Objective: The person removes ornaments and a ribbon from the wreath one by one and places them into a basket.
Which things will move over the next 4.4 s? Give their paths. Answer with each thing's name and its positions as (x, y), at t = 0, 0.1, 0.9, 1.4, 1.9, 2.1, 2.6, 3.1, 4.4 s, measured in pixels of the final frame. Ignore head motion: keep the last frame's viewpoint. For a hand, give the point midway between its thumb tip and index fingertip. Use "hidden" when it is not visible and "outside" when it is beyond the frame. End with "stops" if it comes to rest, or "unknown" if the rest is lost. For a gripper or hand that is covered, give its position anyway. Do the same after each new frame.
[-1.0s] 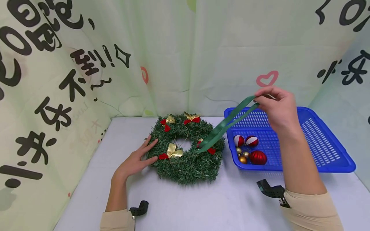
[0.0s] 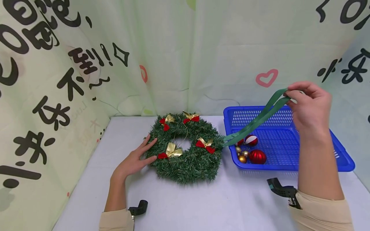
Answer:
green ribbon: (260, 119) (262, 118) (275, 122) (270, 125) (260, 128) (257, 129) (251, 135) (248, 140) (245, 148)
right hand: (289, 87) (293, 87) (304, 88) (291, 96) (275, 105) (271, 109) (262, 118) (254, 129) (244, 145)

